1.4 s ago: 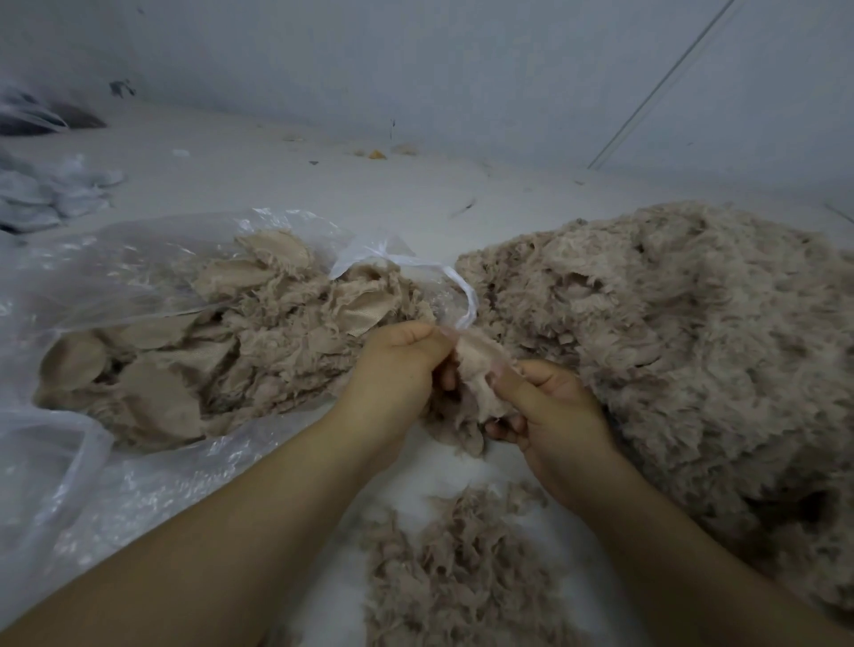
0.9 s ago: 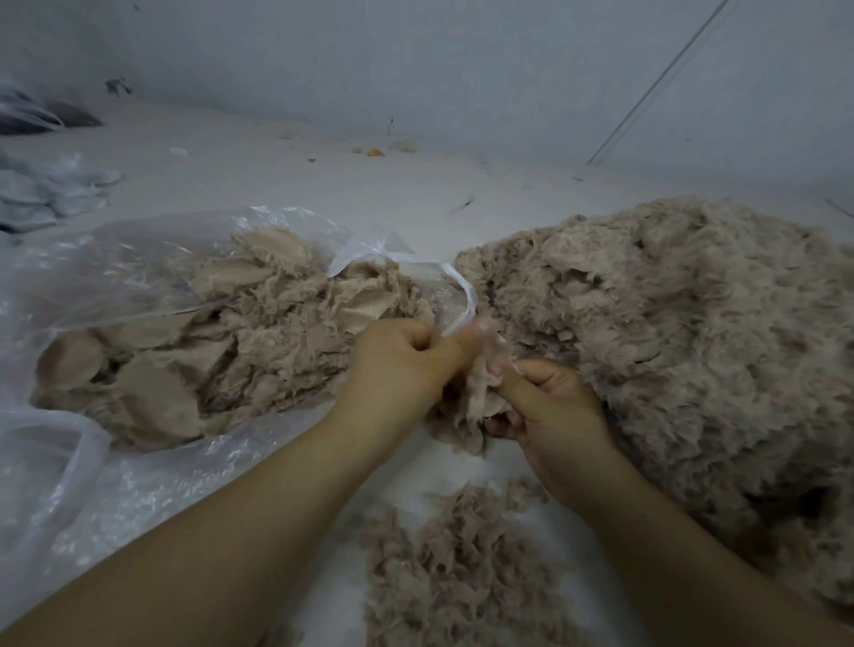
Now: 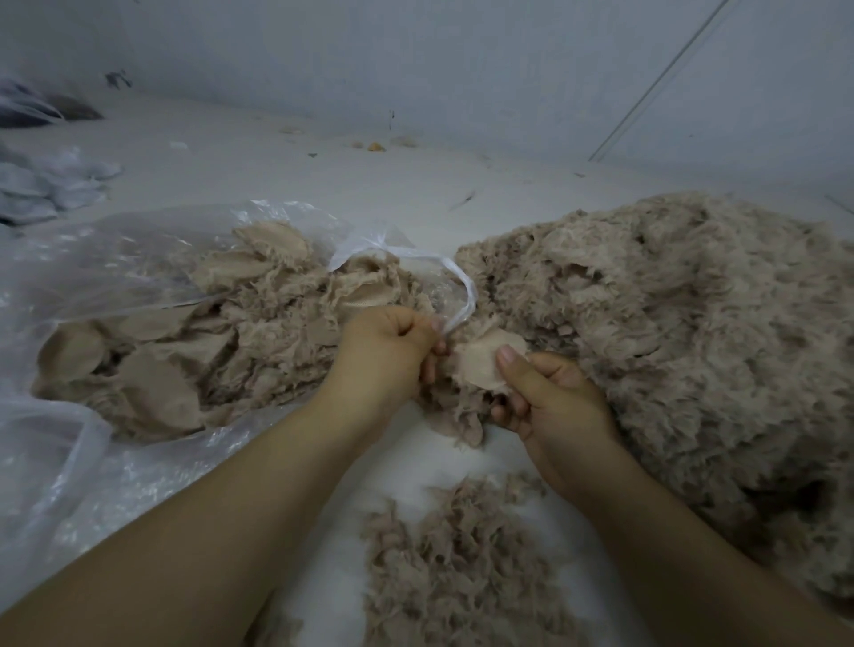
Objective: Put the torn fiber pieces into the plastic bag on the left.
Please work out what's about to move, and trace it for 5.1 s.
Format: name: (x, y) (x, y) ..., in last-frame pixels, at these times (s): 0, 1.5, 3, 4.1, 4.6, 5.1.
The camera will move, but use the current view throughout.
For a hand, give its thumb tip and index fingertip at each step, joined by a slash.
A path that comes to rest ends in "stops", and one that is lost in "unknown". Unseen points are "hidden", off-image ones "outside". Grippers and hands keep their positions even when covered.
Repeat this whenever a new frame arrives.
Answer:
beige furry fabric piece: (483, 360) (461, 370) (460, 365) (464, 387) (475, 394) (482, 382)
left hand: (435, 315)/(436, 355) (455, 365)/(437, 378) (480, 341)/(468, 325) (423, 309)/(428, 319) (470, 347)/(473, 350) (493, 346)/(451, 376)
right hand: (501, 350)/(512, 391) (472, 374)/(458, 345) (465, 383)/(474, 386) (476, 367)/(480, 400) (484, 369)/(469, 391) (498, 346)/(470, 372)

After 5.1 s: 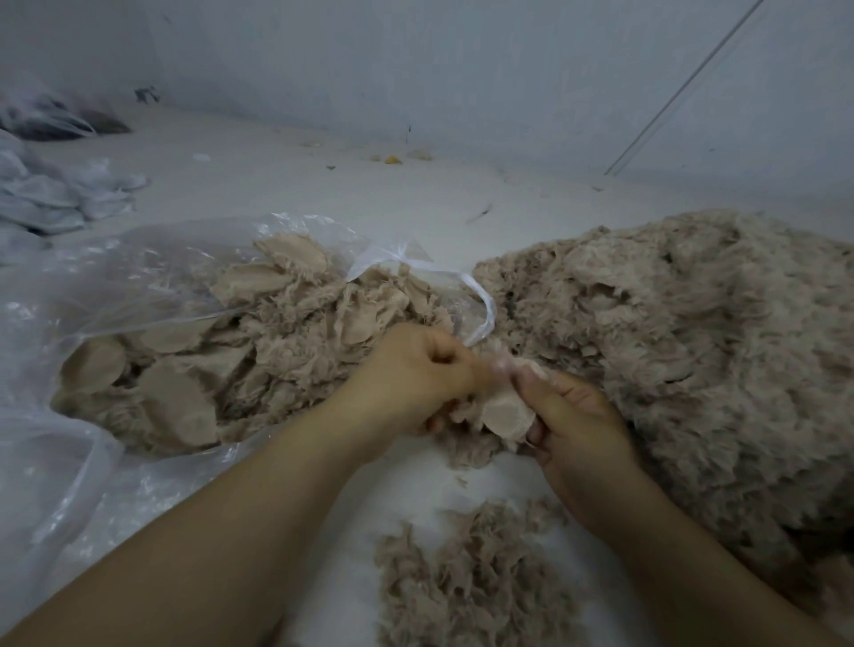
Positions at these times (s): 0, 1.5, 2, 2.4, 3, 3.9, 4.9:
beige furry fabric piece: (503, 403) (498, 401) (496, 391) (485, 375) (436, 351) (370, 320) (370, 320)
beige furry fabric piece: hidden hidden hidden hidden hidden (486, 370) (503, 380)
left hand: (515, 367)/(470, 396) (477, 349)/(463, 382) (481, 353)/(471, 384) (465, 337)/(454, 370) (344, 331)/(355, 334) (464, 356)/(463, 347) (494, 394)/(534, 339)
right hand: (520, 366)/(489, 392) (511, 379)/(496, 411) (524, 359)/(507, 389) (483, 397)/(490, 428) (513, 375)/(500, 396) (488, 396)/(491, 378) (487, 407)/(472, 354)

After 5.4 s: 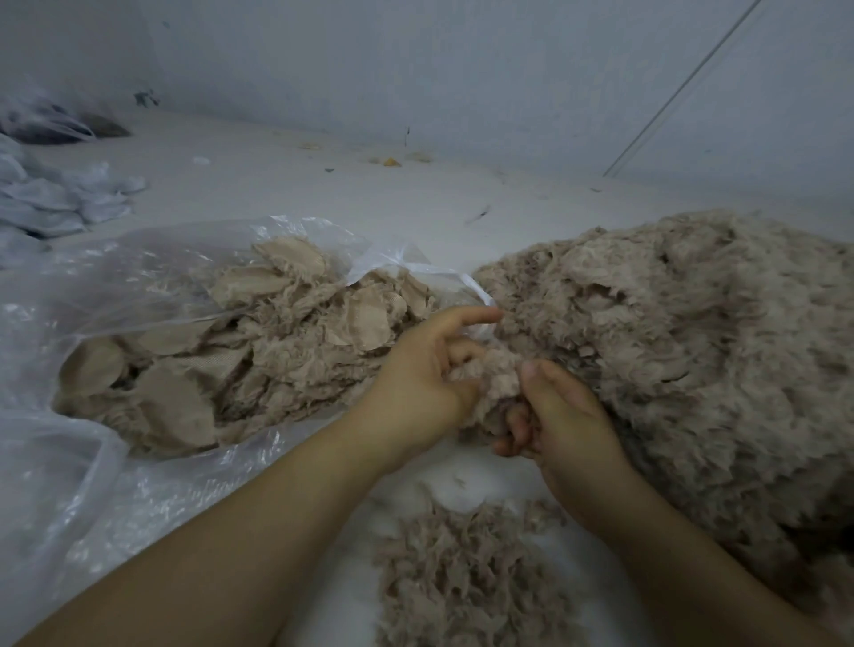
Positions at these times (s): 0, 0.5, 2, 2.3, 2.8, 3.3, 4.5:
beige furry fabric piece: (491, 380) (434, 330) (490, 394) (494, 405) (500, 367) hidden (360, 317)
left hand: (477, 382)/(500, 318) (434, 338)/(434, 308) (478, 349)/(469, 375) (475, 352)/(484, 378) (486, 365)/(471, 386) (333, 343)/(340, 331) (481, 352)/(489, 363)
right hand: (512, 358)/(496, 386) (509, 376)/(511, 396) (503, 375)/(496, 408) (500, 379)/(499, 425) (484, 383)/(485, 410) (496, 383)/(480, 388) (481, 390)/(470, 383)

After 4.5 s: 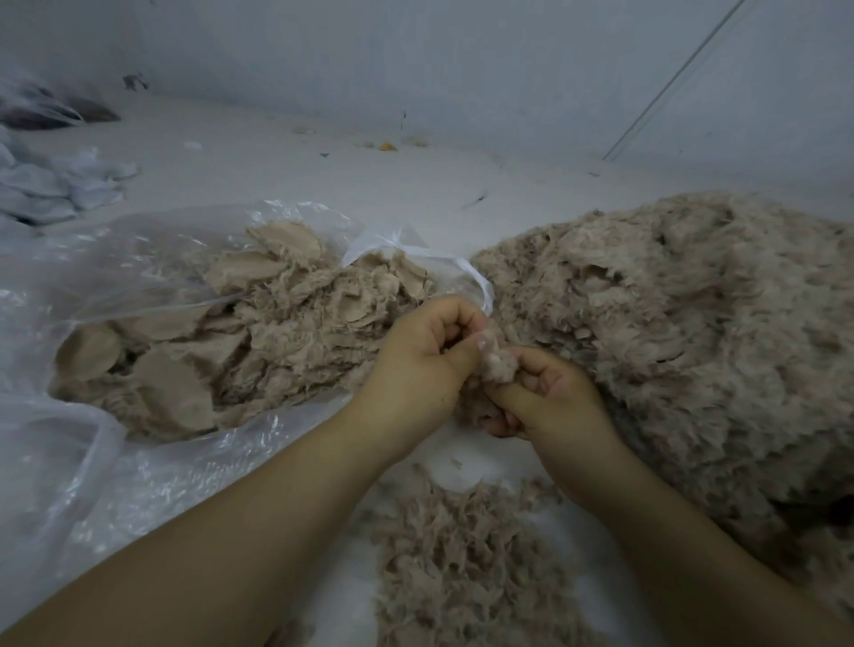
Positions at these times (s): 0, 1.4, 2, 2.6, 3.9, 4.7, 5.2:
beige furry fabric piece: (492, 363) (508, 368) (502, 373) (497, 377) (532, 387) (521, 386) (509, 373)
left hand: (478, 334)/(485, 345) (486, 349)/(507, 346) (511, 377)/(500, 361) (478, 334)/(479, 347) (513, 459)/(503, 465) (521, 466)/(516, 478) (483, 358)/(500, 349)
right hand: (478, 373)/(467, 366) (518, 347)/(494, 366) (505, 360)/(494, 373) (492, 368)/(476, 375) (535, 347)/(501, 371) (523, 346)/(498, 370) (503, 349)/(488, 395)

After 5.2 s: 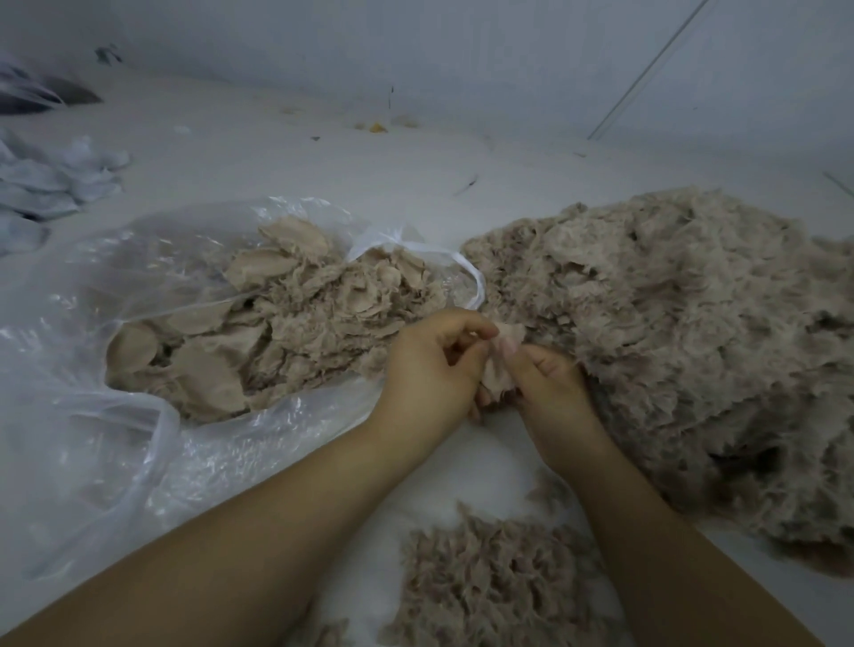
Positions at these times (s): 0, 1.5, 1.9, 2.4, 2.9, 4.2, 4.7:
beige furry fabric piece: (500, 358) (483, 344) (481, 351) (416, 319) (359, 291) stops
left hand: (478, 344)/(493, 337) (485, 351)/(457, 332) (460, 372)/(448, 377) (381, 303)/(394, 304) (466, 332)/(445, 349) (480, 371)/(479, 375) (471, 354)/(461, 357)
right hand: (496, 336)/(483, 375) (481, 355)/(489, 379) (478, 358)/(490, 381) (488, 350)/(476, 356) (502, 339)/(479, 339) (502, 329)/(468, 329) (496, 336)/(478, 360)

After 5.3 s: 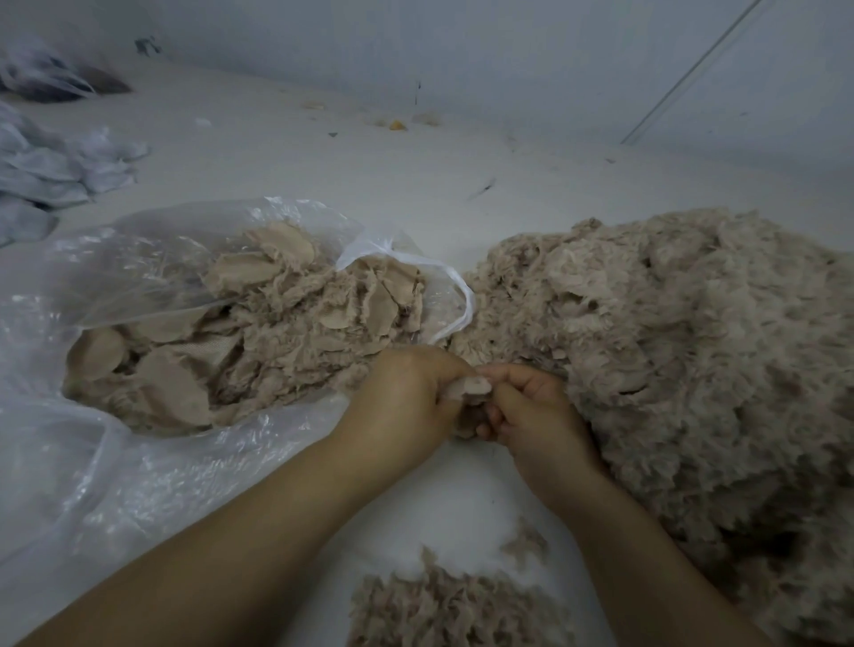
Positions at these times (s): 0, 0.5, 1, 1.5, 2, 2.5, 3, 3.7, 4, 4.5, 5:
beige furry fabric piece: (468, 391) (467, 373) (466, 382) (457, 373) (445, 380) (459, 392) (475, 402) (473, 385) (476, 386) (490, 378) (463, 379)
left hand: (463, 389)/(482, 396) (487, 381)/(485, 388) (467, 371)/(477, 376) (451, 361)/(459, 362) (440, 346)/(441, 363) (436, 348)/(437, 377) (440, 352)/(436, 378) (468, 395)/(448, 408) (435, 380)/(436, 393) (481, 420)/(451, 452) (435, 352)/(441, 389)
right hand: (484, 384)/(461, 381) (467, 378)/(466, 341) (475, 386)/(457, 391) (463, 386)/(447, 381) (476, 385)/(448, 364) (474, 384)/(460, 404) (477, 370)/(462, 403) (485, 362)/(459, 402) (471, 372)/(459, 387) (473, 369)/(466, 390) (457, 407)/(443, 409)

